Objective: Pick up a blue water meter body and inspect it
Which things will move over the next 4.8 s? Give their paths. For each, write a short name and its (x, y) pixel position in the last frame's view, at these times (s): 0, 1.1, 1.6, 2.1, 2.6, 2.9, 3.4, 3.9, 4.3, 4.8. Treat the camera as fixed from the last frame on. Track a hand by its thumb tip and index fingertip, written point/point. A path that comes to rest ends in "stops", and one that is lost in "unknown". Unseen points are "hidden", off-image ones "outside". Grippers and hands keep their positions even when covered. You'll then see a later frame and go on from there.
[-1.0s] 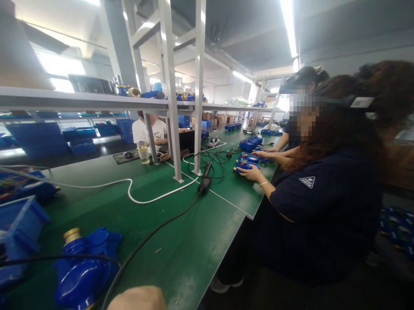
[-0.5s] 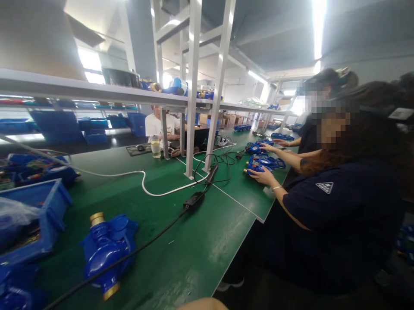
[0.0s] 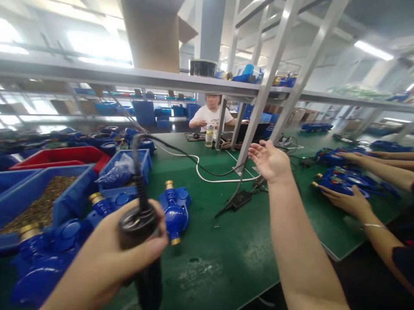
blue water meter body with brass fittings: (175, 211) (174, 213) (184, 212) (175, 248) (173, 248) (173, 246) (187, 267) (183, 255) (175, 261) (174, 260)
black corded electric screwdriver: hidden (229, 186) (253, 214) stops
right hand: (269, 145)/(254, 146) (224, 186)/(227, 178) (187, 196)/(191, 191) (178, 219)/(184, 207) (180, 222)/(185, 211) (171, 236)/(181, 216) unknown

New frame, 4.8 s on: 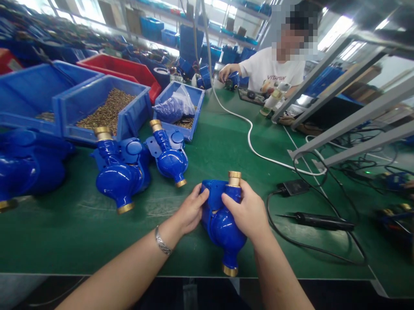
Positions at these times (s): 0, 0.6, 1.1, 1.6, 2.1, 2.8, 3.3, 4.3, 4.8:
blue water meter body with brass fittings: (224, 220) (228, 220) (222, 225) (225, 223) (222, 224) (215, 212) (216, 198) (215, 208) (213, 213)
left hand: (211, 188)/(211, 184) (215, 192)/(211, 184) (213, 198)/(210, 188) (214, 192)/(212, 186) (198, 183)/(216, 186) (211, 201)/(210, 179) (208, 197)/(205, 176) (210, 197)/(207, 176) (211, 197)/(211, 184)
right hand: (227, 194)/(230, 183) (226, 195)/(229, 186) (226, 200)/(233, 196) (228, 198)/(229, 190) (221, 198)/(223, 185) (207, 136)/(210, 137) unknown

